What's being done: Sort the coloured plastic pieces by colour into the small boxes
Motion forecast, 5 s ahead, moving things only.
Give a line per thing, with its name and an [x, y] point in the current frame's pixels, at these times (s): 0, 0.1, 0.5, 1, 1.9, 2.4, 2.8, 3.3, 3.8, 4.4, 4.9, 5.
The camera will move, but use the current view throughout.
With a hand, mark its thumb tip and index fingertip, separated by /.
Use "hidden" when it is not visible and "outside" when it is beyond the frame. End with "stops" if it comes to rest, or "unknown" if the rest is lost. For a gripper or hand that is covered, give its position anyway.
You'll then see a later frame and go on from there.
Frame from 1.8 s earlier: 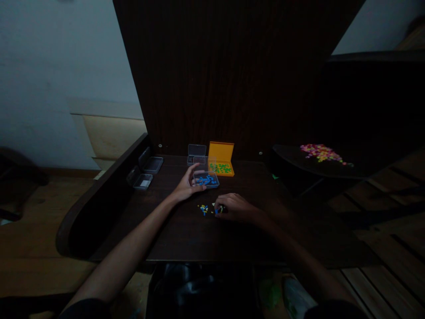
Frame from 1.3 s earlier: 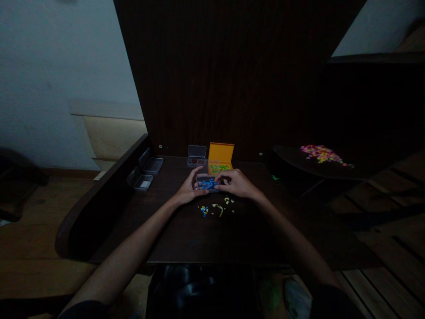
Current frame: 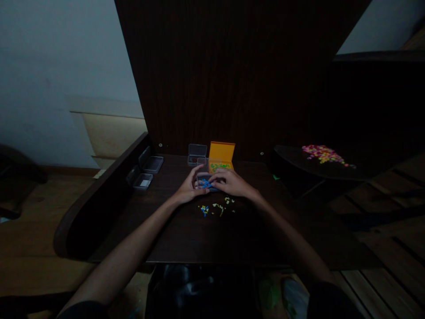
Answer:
small blue plastic piece: hidden hidden [208, 207] [210, 199] [212, 181] hidden hidden hidden hidden hidden hidden hidden
right hand: [212, 184]/[208, 184] [212, 191]/[208, 189] [211, 206]/[206, 208] [212, 200]/[210, 202] [216, 185]/[212, 185] [208, 217]/[203, 212] [208, 218]/[202, 214] [207, 218]/[202, 216] [207, 217]/[205, 218] stops

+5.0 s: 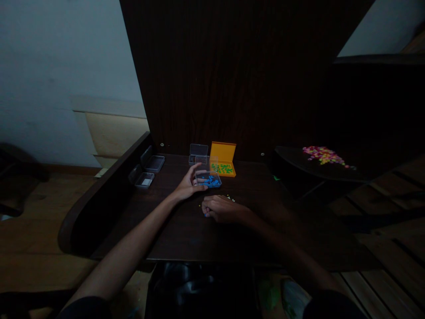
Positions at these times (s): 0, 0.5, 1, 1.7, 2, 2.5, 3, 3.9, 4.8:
clear plastic box with blue pieces: [209, 180] [208, 180] [209, 186] [211, 181] [206, 172] [190, 164] [177, 162] [183, 160] [183, 159]
bunch of blue plastic pieces: [207, 213] [210, 198] [207, 182] hidden hidden hidden hidden hidden hidden
left hand: [207, 189]/[202, 164] [208, 189]/[203, 164] [213, 195]/[210, 169] [211, 190]/[205, 166] [206, 180]/[197, 165] [196, 174]/[182, 161] [181, 166]/[167, 158] [185, 167]/[176, 162] [183, 169]/[172, 156]
right hand: [209, 216]/[207, 216] [211, 199]/[211, 200] [208, 182]/[207, 183] [216, 175]/[209, 178] [234, 167]/[227, 170] [235, 182]/[229, 183] [233, 185]/[226, 185] stops

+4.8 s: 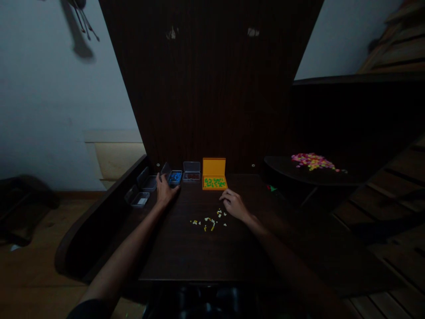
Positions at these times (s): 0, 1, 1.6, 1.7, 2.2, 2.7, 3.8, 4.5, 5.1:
clear hinged plastic box: [149, 182] [151, 177] [163, 168] [180, 170] [213, 196] [209, 197] [201, 192] stops
bunch of pale yellow plastic pieces: [220, 214] [220, 214] [220, 214] [220, 214] [220, 214] [220, 214] [220, 214] [222, 216] [227, 219]
left hand: [178, 186]/[168, 175] [158, 185]/[157, 186] [168, 180]/[169, 180] [180, 183]/[181, 184] [205, 209]/[207, 207] [203, 206]/[203, 186] [197, 200]/[194, 183] stops
right hand: [226, 200]/[219, 202] [225, 200]/[218, 203] [225, 196]/[219, 197] [223, 193]/[220, 193] [221, 190]/[220, 189] [219, 190]/[217, 191] [225, 229]/[221, 214] [226, 229]/[220, 220] [228, 225]/[222, 219]

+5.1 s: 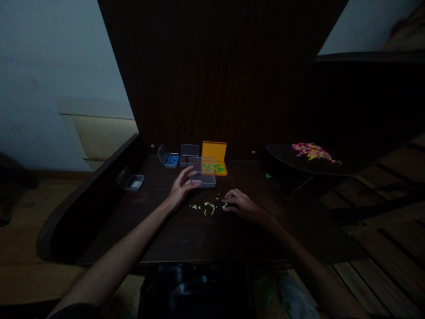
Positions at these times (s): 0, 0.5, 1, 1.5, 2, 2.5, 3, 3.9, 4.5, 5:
clear hinged plastic box: [203, 177] [204, 178] [205, 179] [207, 181] [208, 183] [209, 184] [206, 180] [209, 183] stops
bunch of pale yellow plastic pieces: [226, 204] [228, 204] [230, 199] [219, 179] [212, 181] [211, 186] [208, 183] hidden hidden hidden
pale yellow plastic piece: [224, 207] [224, 207] [224, 207] [224, 207] [224, 207] [224, 207] [223, 206] [219, 183] [212, 182] [211, 183]
left hand: [196, 185]/[194, 168] [198, 186]/[194, 169] [199, 187]/[195, 169] [202, 191]/[198, 169] stops
right hand: [225, 209]/[219, 203] [228, 202]/[226, 207] [232, 200]/[229, 203] [220, 179]/[218, 182] [213, 180]/[209, 181] [220, 182]/[212, 179] [224, 211]/[219, 206] [220, 184]/[217, 185] [214, 183]/[212, 184] [212, 183]/[211, 184]

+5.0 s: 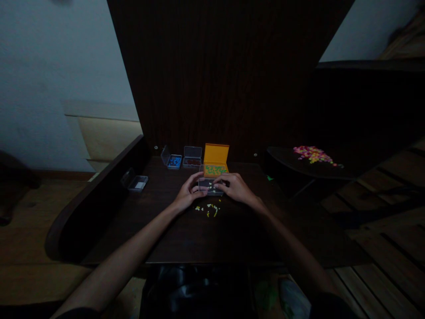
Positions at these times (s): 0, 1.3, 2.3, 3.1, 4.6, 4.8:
bunch of pale yellow plastic pieces: [215, 208] [217, 209] [224, 198] [209, 182] hidden hidden
right hand: [215, 185]/[214, 185] [217, 213]/[214, 210] [226, 196]/[224, 200] [210, 183]/[208, 184] [212, 210]/[207, 205] [210, 209]/[205, 205]

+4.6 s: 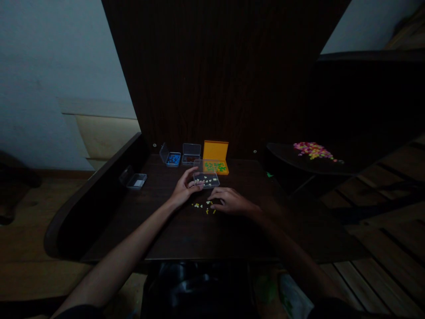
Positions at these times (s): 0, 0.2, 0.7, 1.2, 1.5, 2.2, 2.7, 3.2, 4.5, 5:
bunch of pale yellow plastic pieces: [209, 203] [208, 203] [210, 199] [214, 182] [211, 182] [202, 181] hidden hidden hidden hidden
bunch of pale yellow plastic pieces: [201, 206] [201, 206] [201, 206] [201, 206] [201, 206] [201, 206] [201, 206] [201, 204] [204, 181] [204, 180]
right hand: [212, 207]/[207, 203] [210, 206]/[204, 202] [209, 199]/[205, 200] [217, 182]/[212, 183] [214, 183]/[207, 182] [206, 183]/[198, 183] [209, 210]/[201, 208] [208, 208]/[200, 206] [206, 182]/[205, 182] [208, 182]/[202, 180]

